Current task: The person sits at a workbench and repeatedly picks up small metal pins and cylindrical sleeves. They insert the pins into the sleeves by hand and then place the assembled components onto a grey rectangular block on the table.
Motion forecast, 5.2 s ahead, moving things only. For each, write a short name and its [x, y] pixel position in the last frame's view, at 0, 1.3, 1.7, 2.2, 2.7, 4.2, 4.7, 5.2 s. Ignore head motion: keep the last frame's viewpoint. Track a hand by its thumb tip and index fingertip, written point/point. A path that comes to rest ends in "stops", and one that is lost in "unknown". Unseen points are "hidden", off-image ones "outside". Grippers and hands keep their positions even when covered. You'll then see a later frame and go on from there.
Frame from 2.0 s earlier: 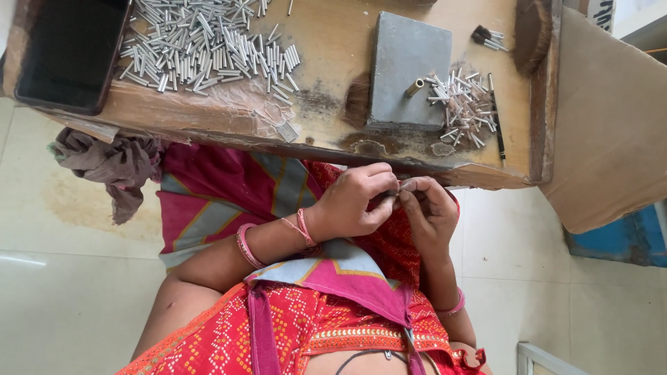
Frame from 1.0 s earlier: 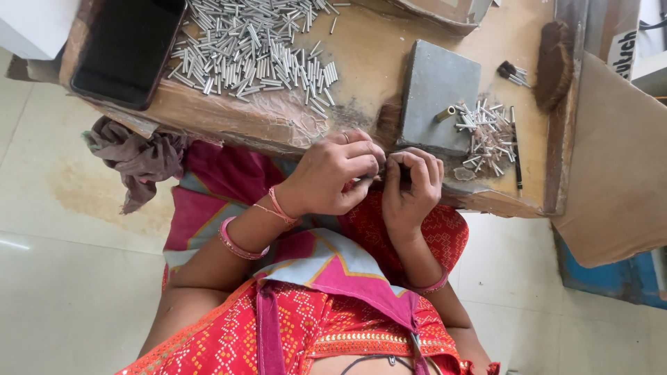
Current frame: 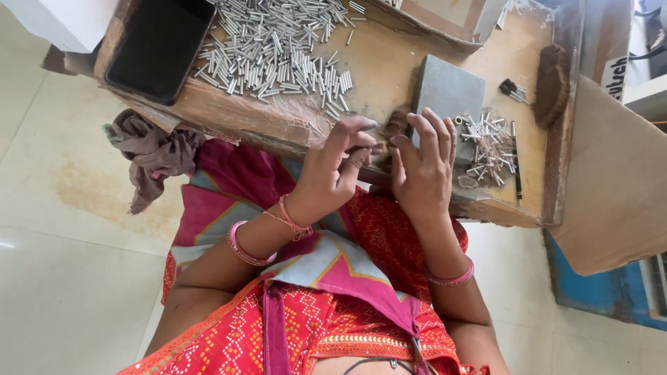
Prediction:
small silver metal sleeve: hidden [419, 208] [422, 210] [420, 204] [427, 197] [422, 207] [417, 194] [416, 192]
left hand: [366, 148]/[368, 124] [415, 208]/[408, 203] [415, 212]/[412, 207] [415, 203]/[403, 201] [421, 198]/[414, 192] [415, 208]/[407, 203] [414, 195]/[404, 193] [420, 193]/[414, 191]
right hand: [396, 152]/[397, 139] [421, 210]/[430, 208] [428, 213]/[438, 211] [415, 206]/[420, 200] [419, 199]/[430, 187] [421, 212]/[427, 210] [421, 203]/[420, 199] [426, 197]/[426, 194]

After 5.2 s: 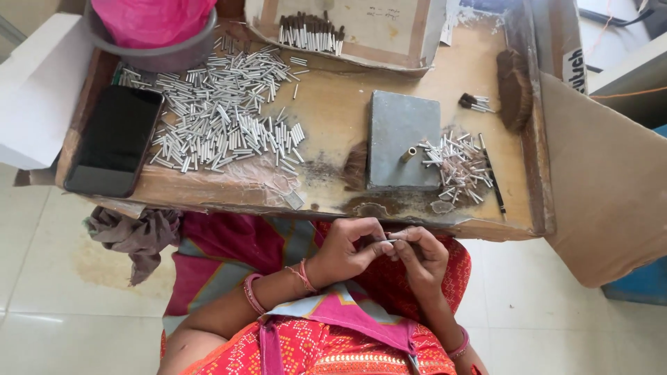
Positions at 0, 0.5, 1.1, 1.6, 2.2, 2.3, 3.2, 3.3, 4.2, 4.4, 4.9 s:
small silver metal sleeve: [389, 242] [395, 250] [396, 264] [392, 252] [381, 243] [381, 241] [388, 240] [388, 242] [403, 254] stops
left hand: [388, 246]/[382, 245] [392, 256]/[383, 256] [392, 264]/[382, 259] [391, 256]/[378, 254] [387, 249]/[374, 244] [386, 247]/[374, 242] [387, 245]/[375, 246] [391, 248]/[377, 250] [403, 257]/[393, 261] stops
right hand: [403, 241]/[402, 239] [398, 253]/[400, 248] [399, 263]/[402, 259] [397, 255]/[396, 250] [395, 247]/[395, 241] [393, 246]/[393, 240] [394, 248]/[396, 241] [395, 251]/[397, 246] [408, 262]/[410, 259] [409, 263]/[410, 257] [409, 261]/[414, 255]

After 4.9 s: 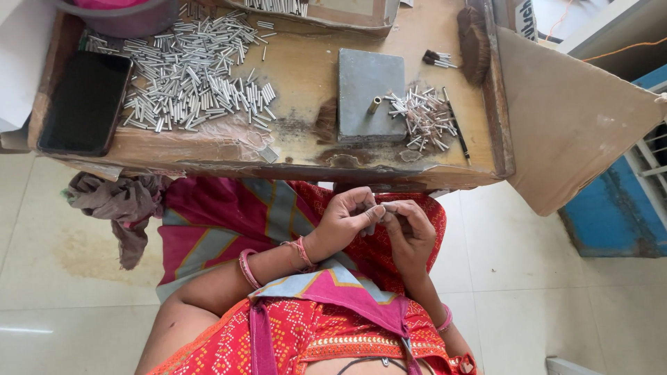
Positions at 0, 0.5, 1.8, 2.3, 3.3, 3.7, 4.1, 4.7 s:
small silver metal sleeve: [381, 207] [380, 205] [381, 204] [380, 204] [375, 203] [370, 198] [372, 205] [385, 213]
right hand: [388, 215]/[392, 208] [383, 213]/[383, 206] [386, 205]/[385, 202] [390, 204]/[391, 196] [380, 205]/[379, 199] [377, 197]/[373, 188] [377, 205]/[373, 196] [391, 213]/[390, 205]

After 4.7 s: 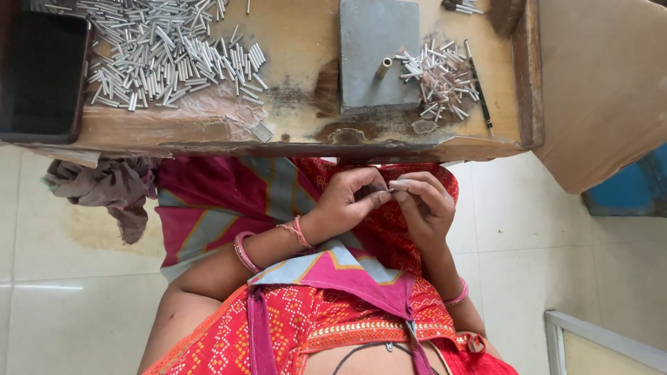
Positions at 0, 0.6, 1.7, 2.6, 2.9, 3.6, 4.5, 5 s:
small silver metal sleeve: [391, 191] [381, 175] hidden hidden hidden hidden hidden hidden
brass tube: [384, 68] [384, 68] [384, 68] [384, 68] [384, 68] [384, 68] [384, 68] [379, 81]
tuft of brown bristles: hidden hidden hidden [326, 92] [346, 113] [346, 145] [387, 138] [405, 114]
left hand: [386, 197]/[382, 194] [372, 177]/[366, 170] [299, 46]/[328, 46] [325, 101]/[322, 88] [329, 106]/[322, 78] [324, 95]/[331, 82] [389, 133]/[386, 129] [386, 91]/[377, 73]
right hand: [398, 191]/[396, 182] [386, 168]/[388, 164] [329, 107]/[328, 96] [333, 101]/[334, 92] [363, 106]/[365, 106] [349, 147]/[350, 142] [397, 138]/[399, 134] [415, 113]/[411, 110]

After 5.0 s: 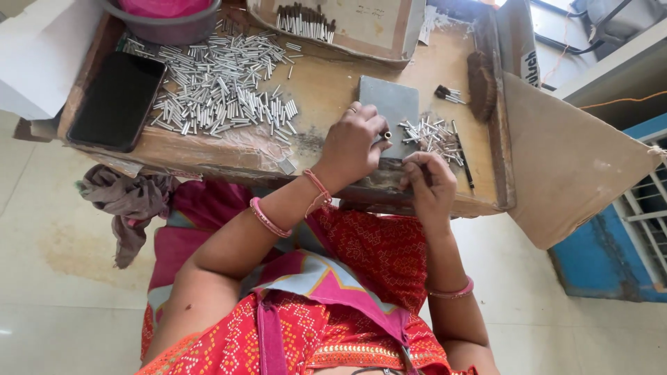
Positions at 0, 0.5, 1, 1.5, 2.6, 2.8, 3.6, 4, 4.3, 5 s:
tuft of brown bristles: [402, 165] [393, 139] hidden hidden [393, 176] [396, 146] [391, 133] stops
left hand: [388, 146]/[382, 133] [389, 147]/[384, 138] [388, 145]/[383, 134] [388, 143]/[387, 115] [391, 180]/[388, 172] [381, 150]/[375, 126] [380, 144]/[376, 134] stops
right hand: [410, 164]/[407, 161] [401, 133]/[397, 130] [400, 149]/[399, 125] [407, 149]/[424, 115] [400, 178]/[401, 173] [402, 144]/[401, 142] [383, 137]/[385, 117] [392, 143]/[400, 118] [392, 135]/[407, 108] [387, 143]/[383, 122]

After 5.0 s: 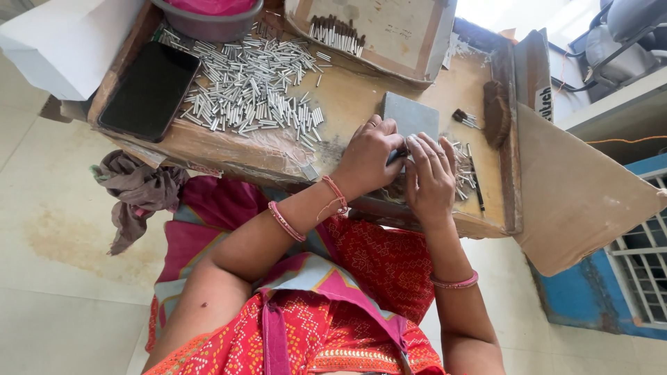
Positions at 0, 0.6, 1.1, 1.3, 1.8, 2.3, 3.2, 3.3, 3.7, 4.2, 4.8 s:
brass tube: [402, 153] [402, 153] [401, 152] [402, 151] [405, 149] [413, 137] [413, 147] [419, 153] stops
tuft of brown bristles: [413, 147] [411, 149] [411, 148] [411, 148] hidden hidden hidden hidden [423, 153] [420, 196] [397, 224]
left hand: [402, 160]/[399, 148] [402, 160]/[398, 149] [402, 158]/[398, 147] [402, 157]/[399, 148] [404, 159]/[402, 144] [417, 284]/[470, 196] outside/[541, 342] [429, 371]/[497, 283] [396, 176]/[393, 160] [415, 197]/[414, 192] [390, 216]/[390, 213]
right hand: [411, 159]/[411, 138] [411, 159]/[417, 135] [411, 160]/[413, 139] [412, 160]/[417, 138] [410, 145]/[416, 143] [423, 127]/[425, 125] [418, 139]/[423, 137] [421, 145]/[429, 142] [435, 151]/[434, 150] [438, 194]/[437, 191] [408, 226]/[411, 220]

